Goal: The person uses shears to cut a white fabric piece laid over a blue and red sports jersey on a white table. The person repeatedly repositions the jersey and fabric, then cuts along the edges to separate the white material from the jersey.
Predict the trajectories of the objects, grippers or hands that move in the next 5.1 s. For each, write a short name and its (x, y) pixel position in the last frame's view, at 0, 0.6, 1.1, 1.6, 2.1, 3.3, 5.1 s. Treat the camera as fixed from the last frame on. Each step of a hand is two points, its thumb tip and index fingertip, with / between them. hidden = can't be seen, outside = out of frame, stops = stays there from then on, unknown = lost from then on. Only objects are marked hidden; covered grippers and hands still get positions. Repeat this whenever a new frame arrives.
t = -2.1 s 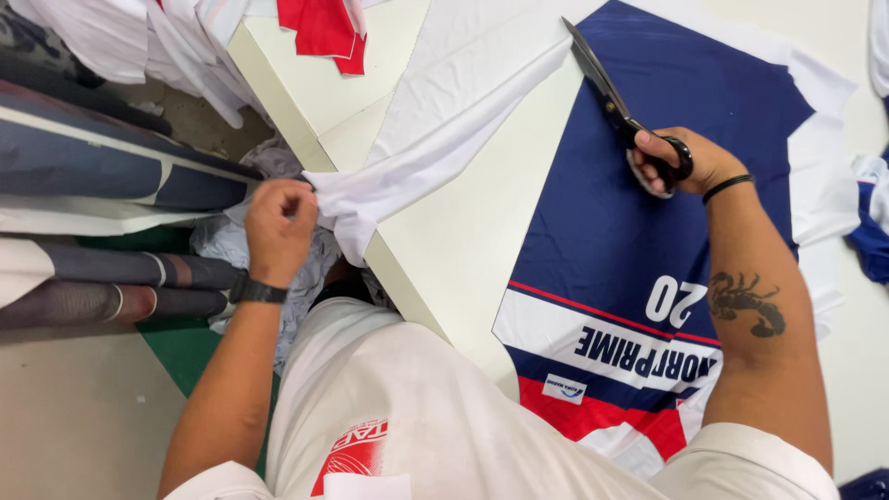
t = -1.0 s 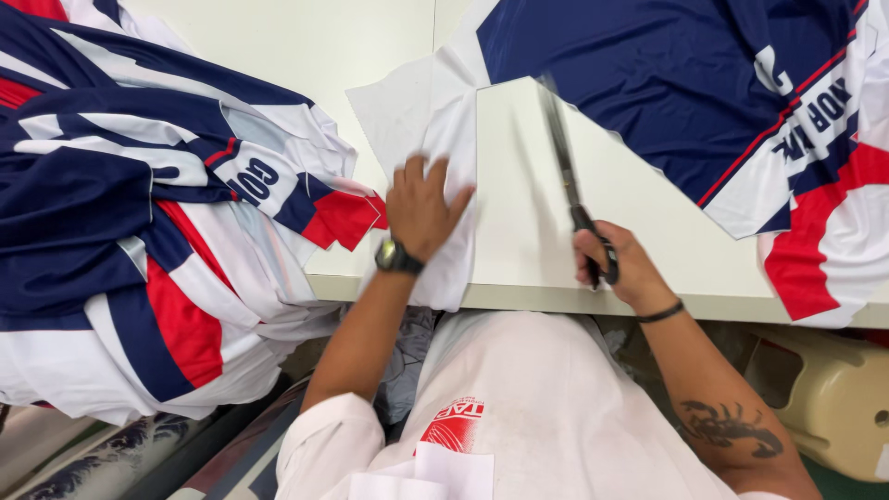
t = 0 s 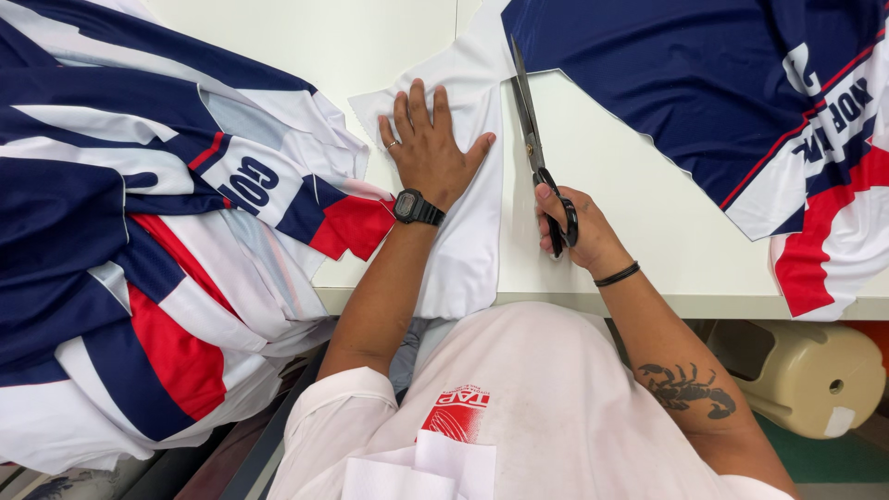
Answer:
black tailor's shears: (535, 150) (528, 145) (526, 115) (525, 112) (518, 82) (845, 226) outside
navy, red and white number 20 jersey panel: (715, 83) (715, 83) (715, 83) (715, 83) (715, 83) (748, 46) outside
narrow white fabric strip: hidden hidden hidden hidden hidden outside (615, 27)
left hand: (489, 139)/(438, 89) (489, 138)/(436, 89) (490, 140)/(436, 90) (491, 140)/(436, 88) (490, 136)/(432, 86) (582, 51)/(574, 11) (685, 196)/(676, 141)
right hand: (541, 183)/(541, 214) (523, 187)/(536, 216) (535, 149)/(536, 184) (531, 143)/(539, 178) (529, 97)/(535, 139) (839, 262)/(875, 253) outside

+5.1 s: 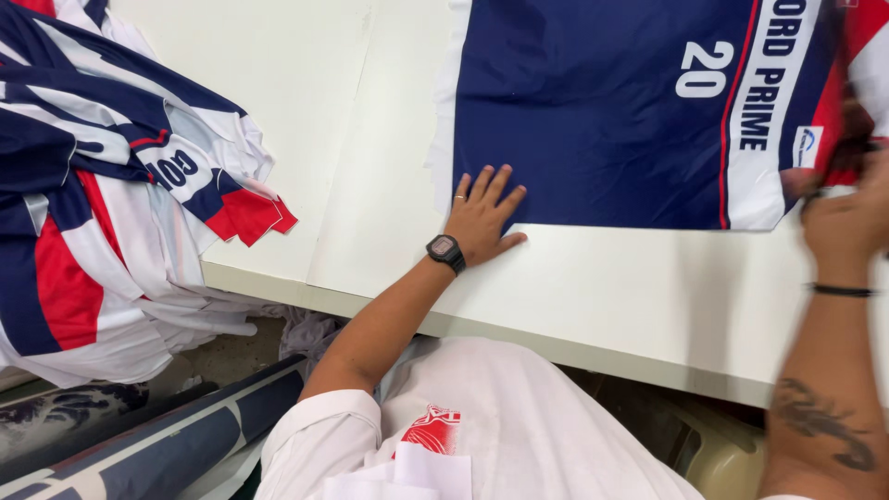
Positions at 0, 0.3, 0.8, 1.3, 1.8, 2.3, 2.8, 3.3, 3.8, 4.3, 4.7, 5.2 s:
black tailor's shears: (850, 118) (583, 202) (614, 248) (516, 364) (481, 349) (476, 334) (473, 338) (471, 320) (465, 311) (466, 310) (466, 285) (463, 279)
navy, red and white number 20 jersey panel: (653, 83) (636, 101) (593, 147) (551, 192) (485, 218) stops
narrow white fabric strip: (447, 90) (451, 109) (451, 178) (447, 190) (448, 218) (447, 226) (446, 224) (446, 221) (445, 218) (442, 214) (442, 207) (441, 205)
left hand: (523, 237)/(518, 190) (483, 247)/(475, 203) (468, 305)/(463, 269) (455, 293)/(453, 257) (455, 299)/(453, 260) stops
right hand: (783, 184)/(846, 171) (588, 244)/(622, 220) (605, 295)/(646, 275) (518, 422)/(515, 422) (480, 401)/(480, 409) (472, 384)/(479, 401) (467, 385)/(476, 407) (467, 361)/(475, 382) (457, 347)/(464, 372) (457, 349)/(467, 373) (467, 318)/(468, 343) (463, 311)/(466, 337)

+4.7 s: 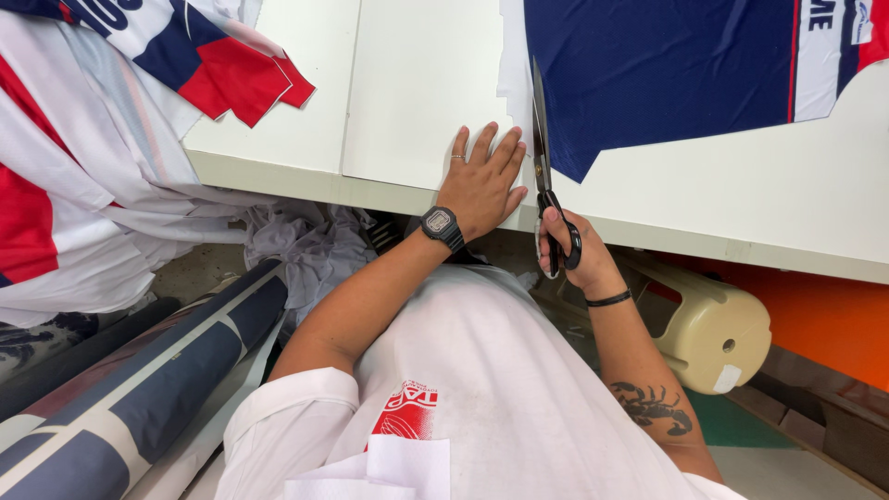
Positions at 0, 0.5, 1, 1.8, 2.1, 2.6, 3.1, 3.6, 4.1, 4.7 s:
black tailor's shears: (543, 169) (539, 162) (543, 164) (535, 127) (536, 101) (535, 82) (535, 78) (531, 43) (527, 37) outside
narrow white fabric strip: (515, 69) (513, 67) (510, 38) (509, 42) (509, 28) (510, 21) (506, 6) (508, 3) outside outside
left hand: (523, 191)/(519, 143) (523, 190)/(519, 143) (518, 145)/(517, 92) (509, 130)/(506, 81) (508, 133)/(505, 81) (508, 130)/(504, 79) (509, 61)/(508, 9) (506, 47)/outside stops
right hand: (550, 207)/(540, 233) (544, 199)/(539, 227) (551, 197)/(542, 226) (531, 162)/(540, 192) (545, 134)/(536, 170) (545, 107)/(536, 147) (542, 107)/(535, 147) (534, 66)/(531, 112) (526, 60)/(529, 106) (533, 9)/(531, 64)

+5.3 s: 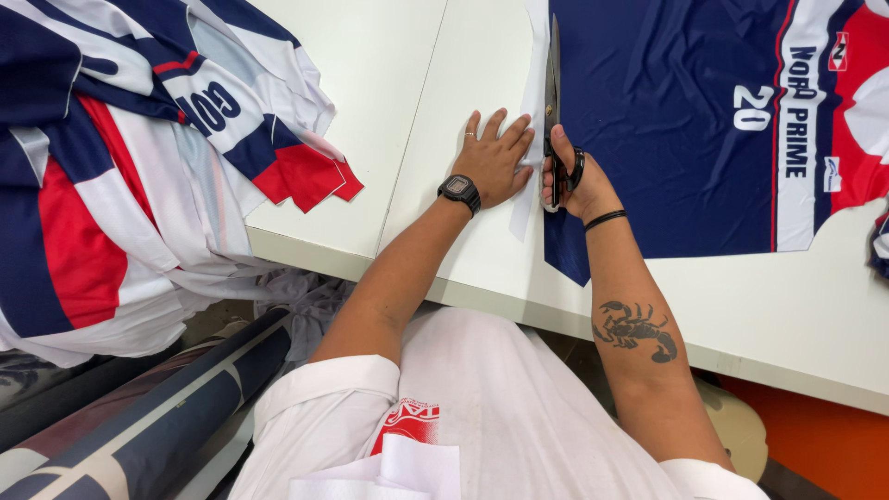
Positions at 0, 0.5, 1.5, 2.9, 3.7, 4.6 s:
black tailor's shears: (551, 111) (555, 101) (554, 69) (550, 25) (548, 22) outside
narrow white fabric strip: (535, 104) (537, 99) (534, 99) (526, 70) (526, 81) (527, 72)
left hand: (526, 170)/(529, 129) (528, 170)/(528, 130) (528, 169)/(529, 130) (524, 49)/(528, 11) stops
right hand: (558, 123)/(549, 163) (561, 111)/(553, 151) (562, 76)/(553, 123) (551, 37)/(542, 87) (549, 34)/(545, 80) outside/(548, 39)

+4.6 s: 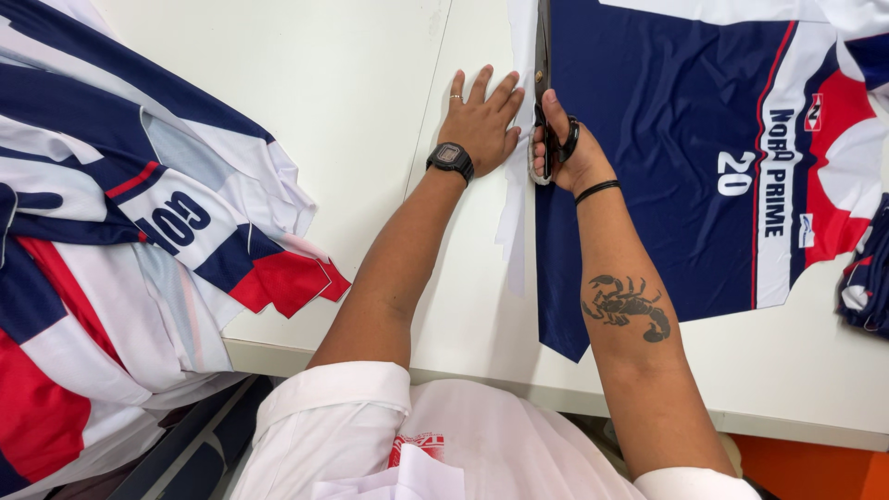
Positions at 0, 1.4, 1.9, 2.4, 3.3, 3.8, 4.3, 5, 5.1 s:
black tailor's shears: (542, 81) (772, 363) (712, 366) (634, 414) (589, 402) (588, 403) (591, 405) (592, 395) (591, 388)
navy, red and white number 20 jersey panel: (688, 167) (706, 274) (744, 332) (724, 344) stops
narrow white fabric strip: (518, 153) (544, 211) (532, 219) (496, 230) (476, 227) stops
left hand: (516, 131)/(518, 89) (473, 185)/(462, 164) (543, 351)/(538, 325) (563, 347)/(586, 323) (553, 344)/(565, 317) stops
right hand: (547, 88)/(542, 130) (711, 387)/(738, 408) (676, 399)/(705, 407) (624, 473)/(610, 458) (589, 449)/(578, 457) (591, 452)/(582, 459) (595, 451)/(585, 458) (596, 445)/(586, 456) (595, 437)/(585, 446)

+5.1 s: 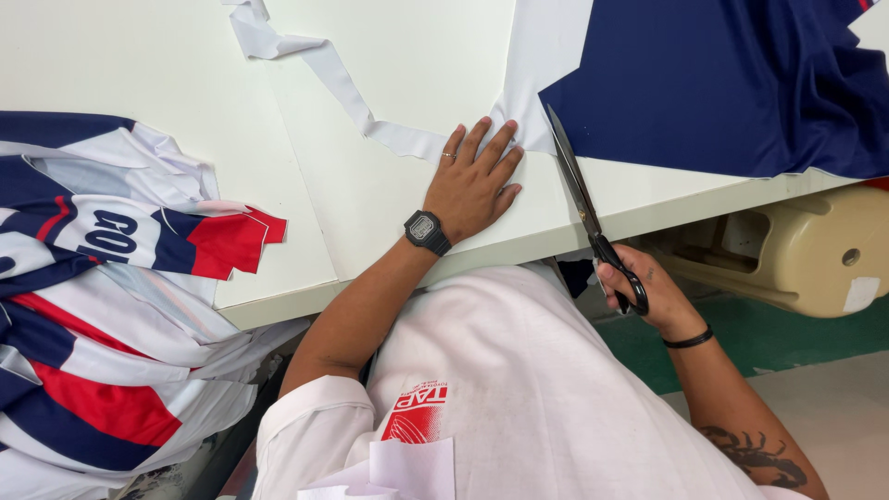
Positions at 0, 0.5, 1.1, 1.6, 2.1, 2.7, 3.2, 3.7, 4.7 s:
black tailor's shears: (586, 215) (582, 209) (577, 194) (576, 182) (566, 141) (553, 124) (804, 97) (870, 62) outside
navy, red and white number 20 jersey panel: (722, 76) (722, 76) (722, 76) (722, 76) (722, 76) (722, 76) outside outside outside
narrow white fabric strip: (351, 103) (353, 99) (354, 101) (354, 101) (358, 105) (355, 106) (333, 309) hidden hidden
left hand: (517, 187)/(519, 149) (517, 188)/(519, 149) (517, 188)/(517, 150) (516, 187)/(516, 149) (517, 189)/(513, 152) (512, 184)/(509, 158) (378, 376)/(361, 373) (600, 106)/(594, 91) unknown
right hand: (599, 266)/(604, 279) (584, 258)/(595, 272) (587, 239)/(596, 261) (578, 229)/(595, 249) (578, 185)/(590, 207) (565, 160)/(580, 183) (767, 161)/(821, 142) (832, 127)/(866, 116) outside

